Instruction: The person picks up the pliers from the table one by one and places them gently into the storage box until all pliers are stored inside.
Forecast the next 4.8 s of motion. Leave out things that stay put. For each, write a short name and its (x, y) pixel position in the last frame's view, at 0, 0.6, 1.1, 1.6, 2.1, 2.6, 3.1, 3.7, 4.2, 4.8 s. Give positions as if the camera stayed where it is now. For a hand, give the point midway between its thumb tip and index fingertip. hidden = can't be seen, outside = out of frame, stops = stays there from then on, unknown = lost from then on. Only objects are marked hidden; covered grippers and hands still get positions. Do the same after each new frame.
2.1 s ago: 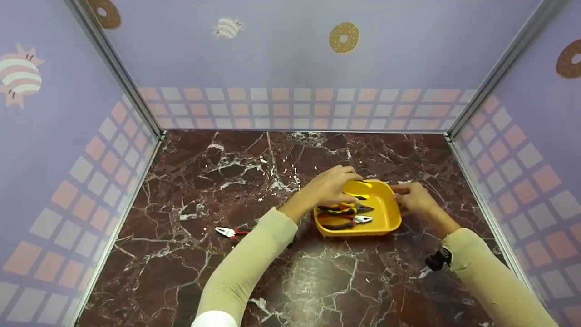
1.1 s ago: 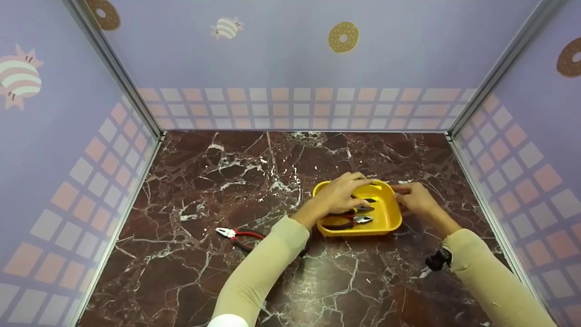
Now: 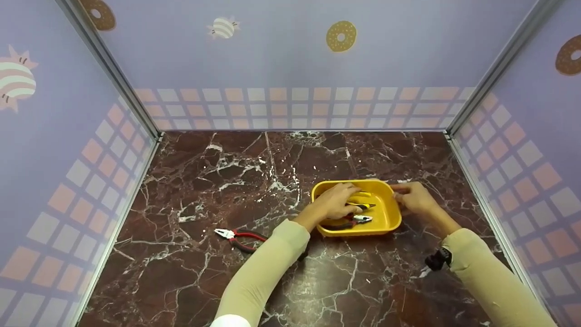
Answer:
yellow and black needle-nose pliers: (357, 200) (350, 202) (345, 202) stops
left hand: (358, 196) (352, 200) (347, 199) (340, 198) (333, 200) (327, 199) (317, 198) (303, 199) (288, 201) (274, 209)

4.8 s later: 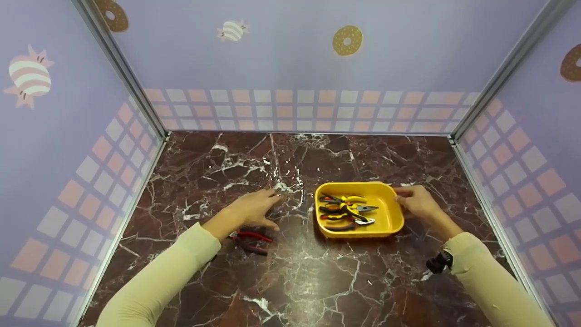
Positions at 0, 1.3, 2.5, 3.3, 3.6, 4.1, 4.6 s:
red and black combination pliers: (247, 241) (252, 241) (253, 239) (254, 230) (259, 225) (274, 207) (285, 199)
left hand: (277, 209) (253, 235) (254, 233) (253, 228) (258, 221) (273, 204) (286, 197)

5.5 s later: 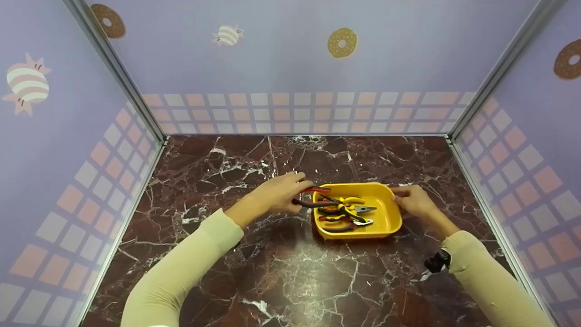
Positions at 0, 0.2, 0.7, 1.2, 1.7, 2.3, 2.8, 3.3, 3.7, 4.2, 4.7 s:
red and black combination pliers: (304, 196) (309, 194) (317, 192) (325, 192) (335, 193) (343, 195) (347, 199) (348, 200) (347, 204) (347, 209) (347, 217)
left hand: (304, 195) (308, 192) (316, 188) (322, 188) (331, 191) (339, 192) (345, 196) (347, 198) (345, 203) (344, 207) (346, 209)

